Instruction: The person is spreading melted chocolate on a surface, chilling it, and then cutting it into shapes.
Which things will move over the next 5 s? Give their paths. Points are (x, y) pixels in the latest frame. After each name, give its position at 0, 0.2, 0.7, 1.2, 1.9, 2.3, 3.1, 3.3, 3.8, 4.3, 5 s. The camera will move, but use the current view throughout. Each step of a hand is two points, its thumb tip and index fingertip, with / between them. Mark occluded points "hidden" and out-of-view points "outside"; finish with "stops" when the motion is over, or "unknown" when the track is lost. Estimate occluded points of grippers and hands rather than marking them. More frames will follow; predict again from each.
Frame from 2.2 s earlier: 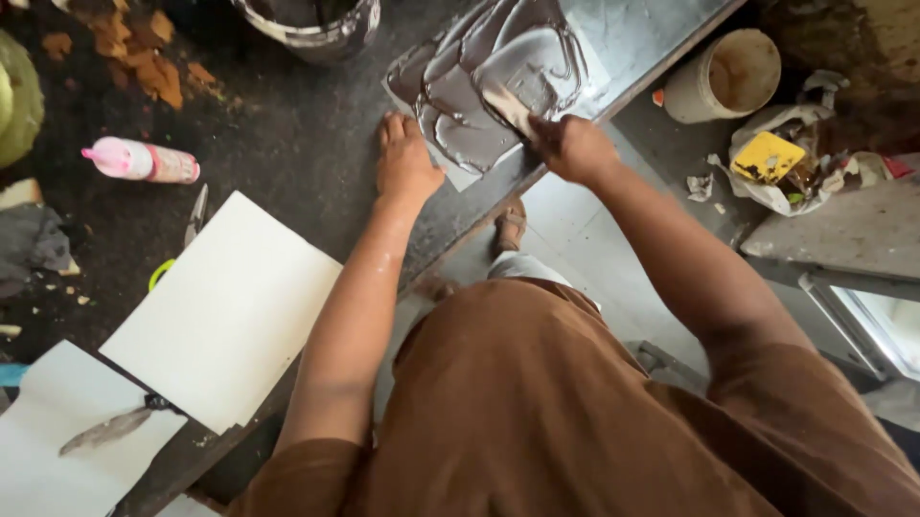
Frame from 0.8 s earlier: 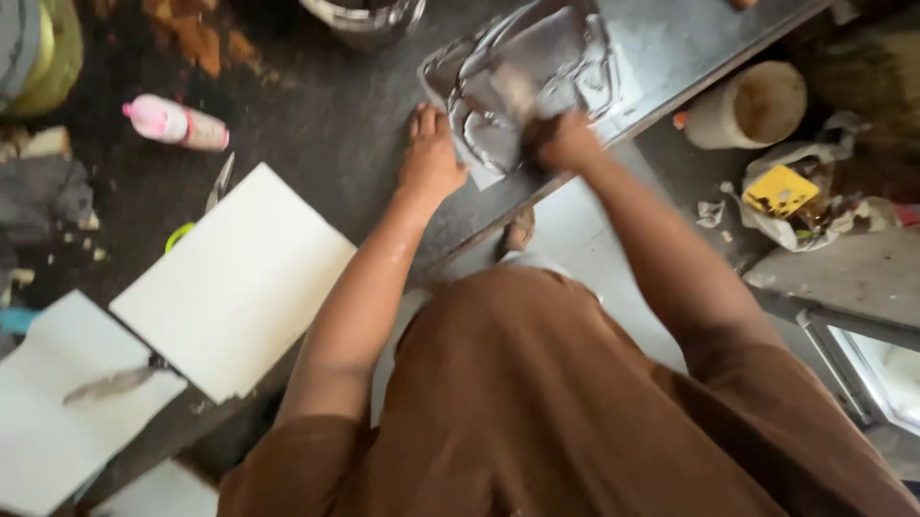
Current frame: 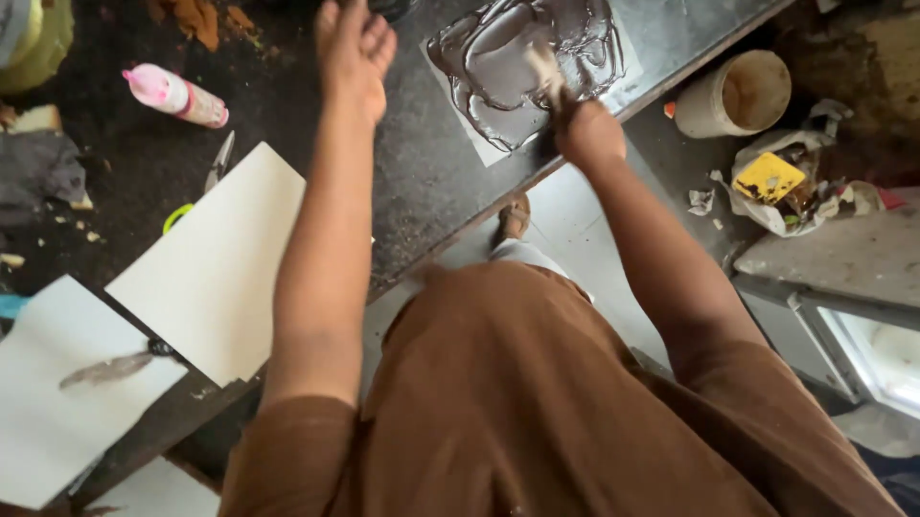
metal palette knife: (553, 86) (553, 102) (603, 7) outside (584, 63) (554, 107) (500, 92) (565, 59) (561, 87) (589, 31) (585, 100)
tub of melted chocolate: (391, 7) outside outside outside outside outside outside stops
left hand: (366, 14)/(358, 5) outside outside outside outside outside (478, 144)/(418, 79) (477, 147)/(418, 80) (580, 142)/(571, 87) (638, 118)/(615, 56) (490, 178)/(488, 148)
right hand: (556, 131)/(571, 120) (573, 131)/(573, 102) (643, 43)/(626, 7) outside (623, 91)/(608, 96) (574, 138)/(566, 110) (541, 122)/(546, 99) (556, 108)/(575, 97) (585, 117)/(592, 107) (590, 79)/(607, 78) (600, 131)/(597, 112)

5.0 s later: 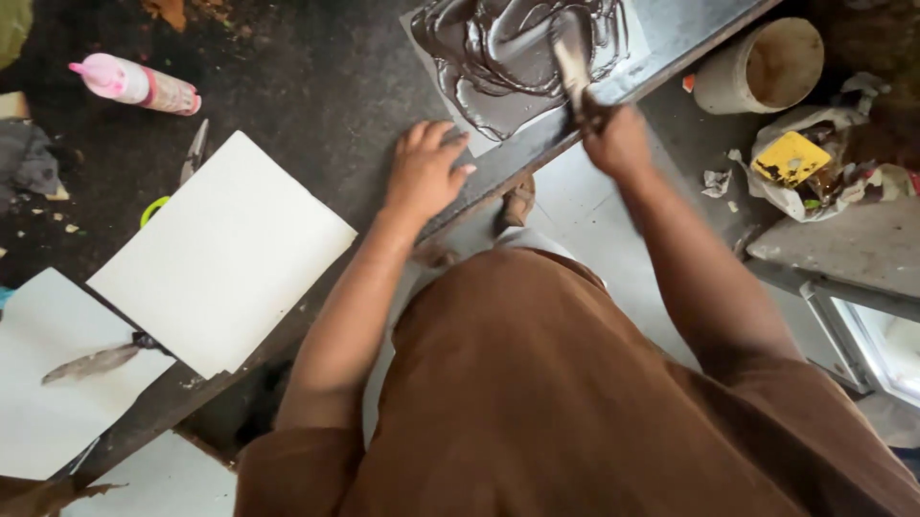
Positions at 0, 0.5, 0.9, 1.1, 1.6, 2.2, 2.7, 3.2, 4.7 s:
metal palette knife: (575, 78) (531, 145) (555, 128) (579, 68) (523, 94) (542, 40) (460, 76) outside (534, 70)
left hand: (468, 167)/(465, 134) (472, 175)/(464, 139) (476, 172)/(466, 142) (476, 166)/(464, 140) (463, 169)/(447, 141) (418, 146)/(379, 84) stops
right hand: (590, 113)/(589, 91) (565, 163)/(569, 149) (577, 154)/(582, 133) (579, 112)/(583, 92) (540, 127)/(546, 112) (545, 82)/(549, 68) (489, 111)/(488, 83) (585, 41)/(588, 14) (534, 120)/(537, 100)

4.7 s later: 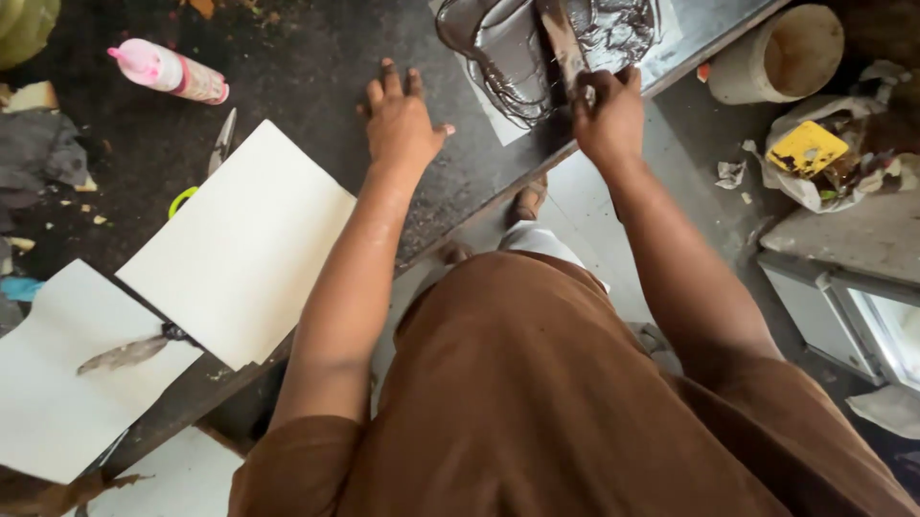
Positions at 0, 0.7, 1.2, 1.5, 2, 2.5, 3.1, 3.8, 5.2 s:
metal palette knife: (569, 57) (612, 38) (667, 42) (662, 49) (667, 45) (621, 64) (662, 20) (563, 86) (659, 59)
left hand: (450, 134)/(410, 70) (453, 135)/(415, 73) (450, 135)/(413, 74) (448, 133)/(412, 74) (449, 133)/(413, 73) (450, 133)/(413, 73) (450, 134)/(413, 72) (450, 133)/(413, 72) (501, 130)/(472, 82)
right hand: (568, 109)/(572, 89) (623, 82)/(620, 57) (668, 86)/(675, 66) (667, 91)/(678, 72) (673, 92)/(680, 71) (630, 103)/(636, 83) (663, 55)/(674, 31) (580, 120)/(585, 94) (661, 109)/(678, 75)

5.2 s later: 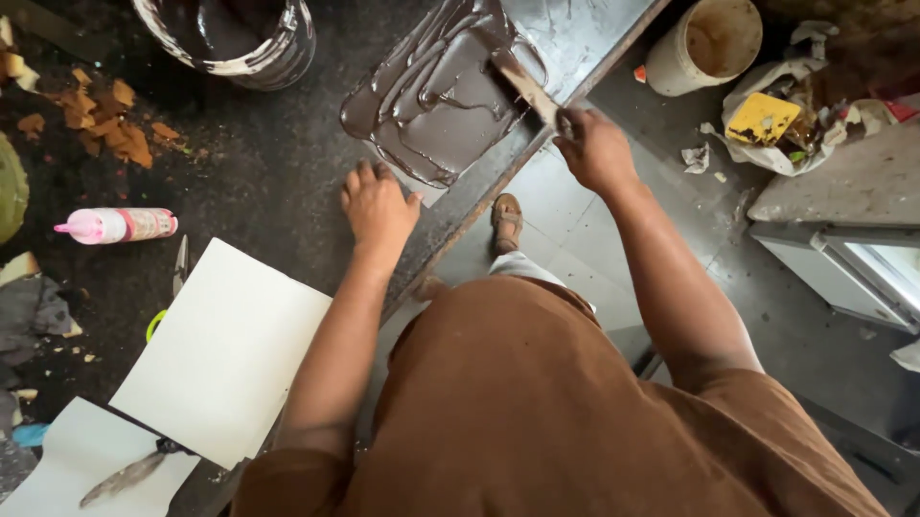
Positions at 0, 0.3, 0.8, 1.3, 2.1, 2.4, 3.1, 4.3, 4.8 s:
metal palette knife: (540, 102) (504, 117) (439, 122) (447, 119) (439, 126) (411, 120) (437, 86) (511, 30) (449, 90)
right hand: (556, 143)/(562, 111) (517, 153)/(521, 138) (462, 146)/(462, 134) (475, 118)/(479, 100) (469, 150)/(464, 130) (438, 148)/(440, 126) (464, 128)/(453, 96) (532, 58)/(530, 39) (474, 117)/(468, 105)

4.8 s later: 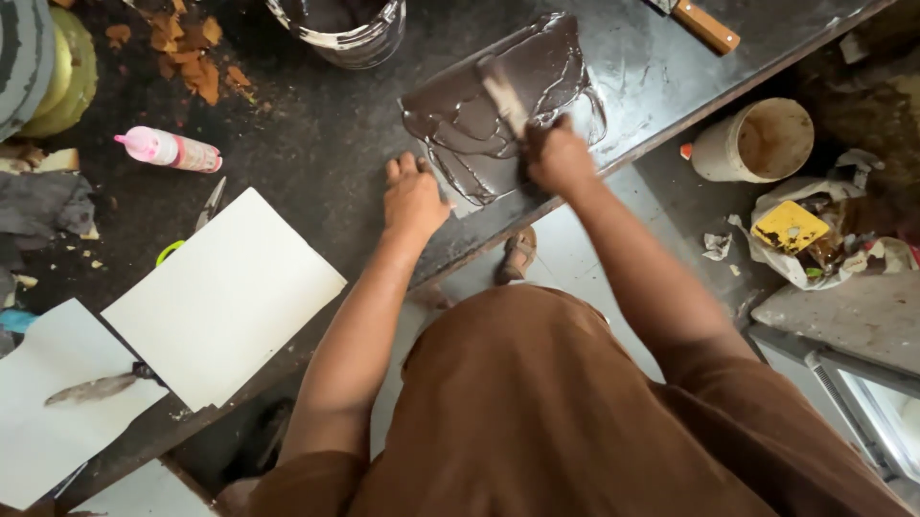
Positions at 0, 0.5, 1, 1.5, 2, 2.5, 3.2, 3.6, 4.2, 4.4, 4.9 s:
metal palette knife: (513, 112) (469, 153) (476, 162) (564, 150) (603, 102) (540, 143) (504, 187) (511, 184) (599, 143) (589, 143) (502, 171)
right hand: (529, 144)/(527, 131) (496, 179)/(493, 160) (489, 196)/(493, 174) (571, 191)/(570, 170) (613, 136)/(619, 117) (558, 177)/(561, 157) (520, 214)/(520, 200) (532, 220)/(526, 196) (606, 179)/(602, 158) (599, 175)/(600, 157) (517, 206)/(519, 183)

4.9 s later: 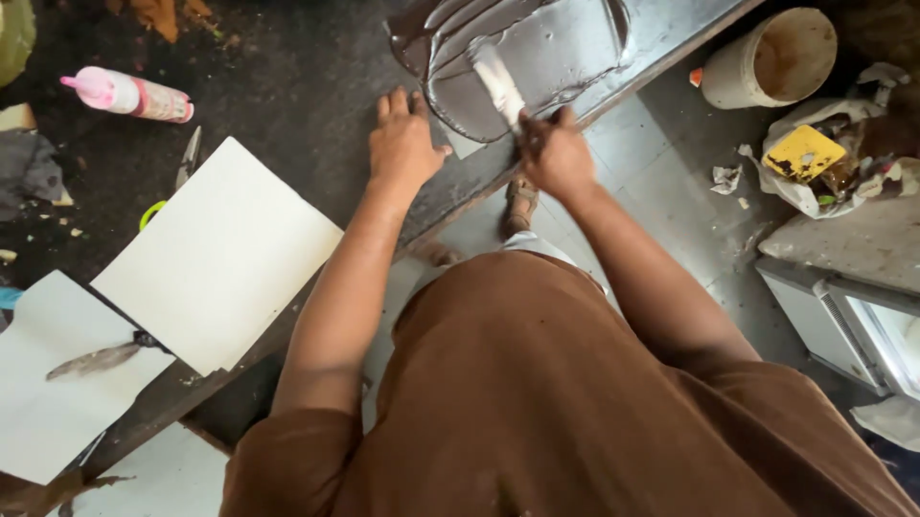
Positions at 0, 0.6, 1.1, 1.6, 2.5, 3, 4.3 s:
metal palette knife: (507, 101) (494, 142) (499, 112) (555, 47) outside (602, 66) (418, 88)
left hand: (445, 150)/(412, 93) (407, 168)/(368, 93) stops
right hand: (526, 139)/(527, 114) (500, 187)/(501, 156) (504, 152)/(511, 125) (550, 88)/(560, 75) (554, 50)/(556, 13) (602, 117)/(605, 93) (437, 133)/(438, 95)

